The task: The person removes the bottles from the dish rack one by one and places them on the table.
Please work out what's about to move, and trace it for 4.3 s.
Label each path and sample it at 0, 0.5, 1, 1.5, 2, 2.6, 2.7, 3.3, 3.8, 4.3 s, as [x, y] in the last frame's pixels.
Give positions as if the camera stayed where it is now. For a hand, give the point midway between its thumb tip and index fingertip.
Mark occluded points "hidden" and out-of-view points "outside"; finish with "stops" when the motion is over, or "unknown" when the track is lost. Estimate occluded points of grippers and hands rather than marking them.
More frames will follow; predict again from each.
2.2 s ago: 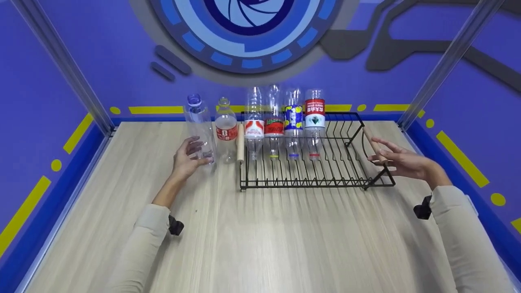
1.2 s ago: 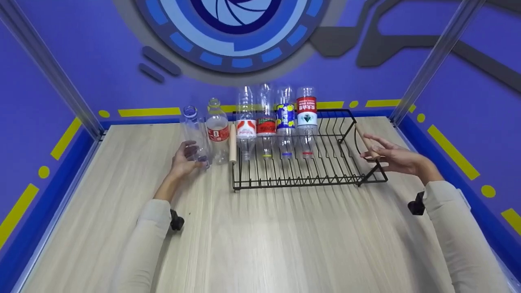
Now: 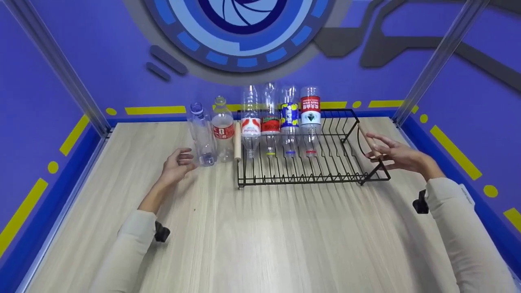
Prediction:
left hand: [197, 161] [213, 169] [241, 161] [246, 160] stops
right hand: [373, 143] [372, 143] [373, 143] [374, 143] [373, 143] [374, 127] [372, 121] [339, 116] [322, 125] [314, 130]

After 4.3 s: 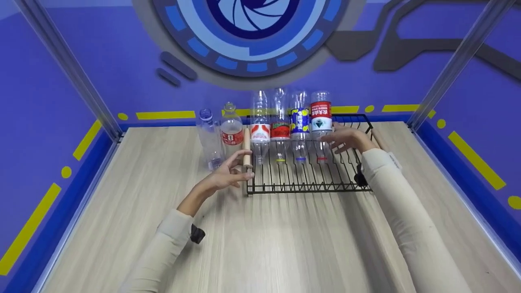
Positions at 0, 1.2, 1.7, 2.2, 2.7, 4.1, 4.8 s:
Nongfu Spring bottle with red and white label: [322, 124] [336, 120] [339, 114] [320, 124] [310, 147] [300, 168] [299, 171]
left hand: [255, 166] [255, 166] [255, 167] [255, 166] [255, 166] [279, 171] [282, 173]
right hand: [325, 136] [346, 131] [351, 126] [339, 134] [332, 145] [323, 160] [327, 161]

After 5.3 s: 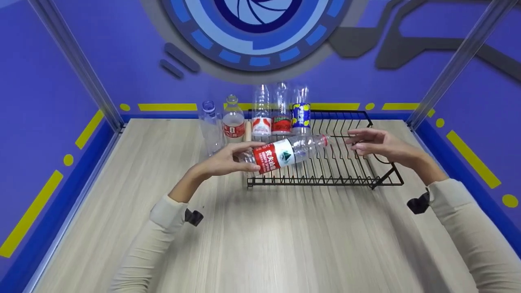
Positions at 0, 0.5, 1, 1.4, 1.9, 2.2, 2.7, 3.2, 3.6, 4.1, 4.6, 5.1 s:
Nongfu Spring bottle with red and white label: [282, 154] [264, 143] [246, 129] [238, 125] [224, 118] [212, 115] [190, 114] [178, 115] [180, 119] [186, 125] [191, 130] [192, 135]
left hand: [265, 159] [247, 153] [228, 144] [224, 143] [219, 144] [214, 141] [202, 139] [192, 137] [193, 140] [196, 144] [199, 149] [198, 152]
right hand: [355, 144] [379, 141] [385, 142] stops

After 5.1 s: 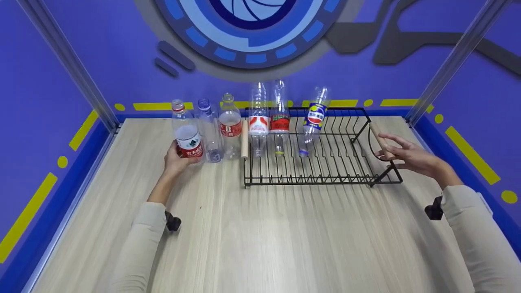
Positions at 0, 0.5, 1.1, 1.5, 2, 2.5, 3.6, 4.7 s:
Pepsi bottle with blue and yellow label: [315, 118] [315, 118] [315, 118] [315, 118] [315, 118] [315, 118] [334, 149] [338, 151]
left hand: [194, 152] [194, 154] [190, 155] [182, 158] [200, 169] [235, 159] [250, 159] [249, 159]
right hand: [384, 144] [384, 143] [385, 143] [386, 143] [385, 142] [383, 145] [348, 139] [351, 149]

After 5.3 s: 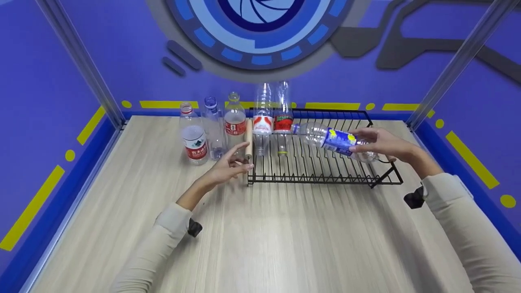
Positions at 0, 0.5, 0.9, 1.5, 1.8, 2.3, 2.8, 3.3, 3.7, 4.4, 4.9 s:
Pepsi bottle with blue and yellow label: [338, 142] [323, 149] [315, 153] [307, 159] [302, 163] [299, 162] [298, 157] [300, 145] [294, 146] [287, 149] [263, 143]
left hand: [253, 157] [254, 149] [264, 149] [282, 162] [288, 166] [288, 165] [283, 156] [266, 141] [270, 142] [267, 137] [244, 128]
right hand: [352, 145] [338, 152] [331, 155] [322, 160] [317, 163] [315, 163] [316, 160] [320, 150] [313, 152] [305, 158] [327, 150]

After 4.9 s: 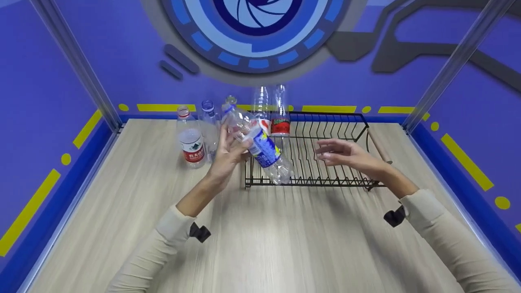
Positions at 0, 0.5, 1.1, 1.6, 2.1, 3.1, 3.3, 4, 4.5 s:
Pepsi bottle with blue and yellow label: [260, 146] [220, 137] [161, 135] [155, 142] [161, 146] [169, 144] stops
left hand: [241, 131] [202, 122] [149, 120] [147, 129] [155, 136] [163, 136] [159, 137] [196, 177] [239, 167]
right hand: [324, 153] [361, 142] [382, 143] [383, 150] stops

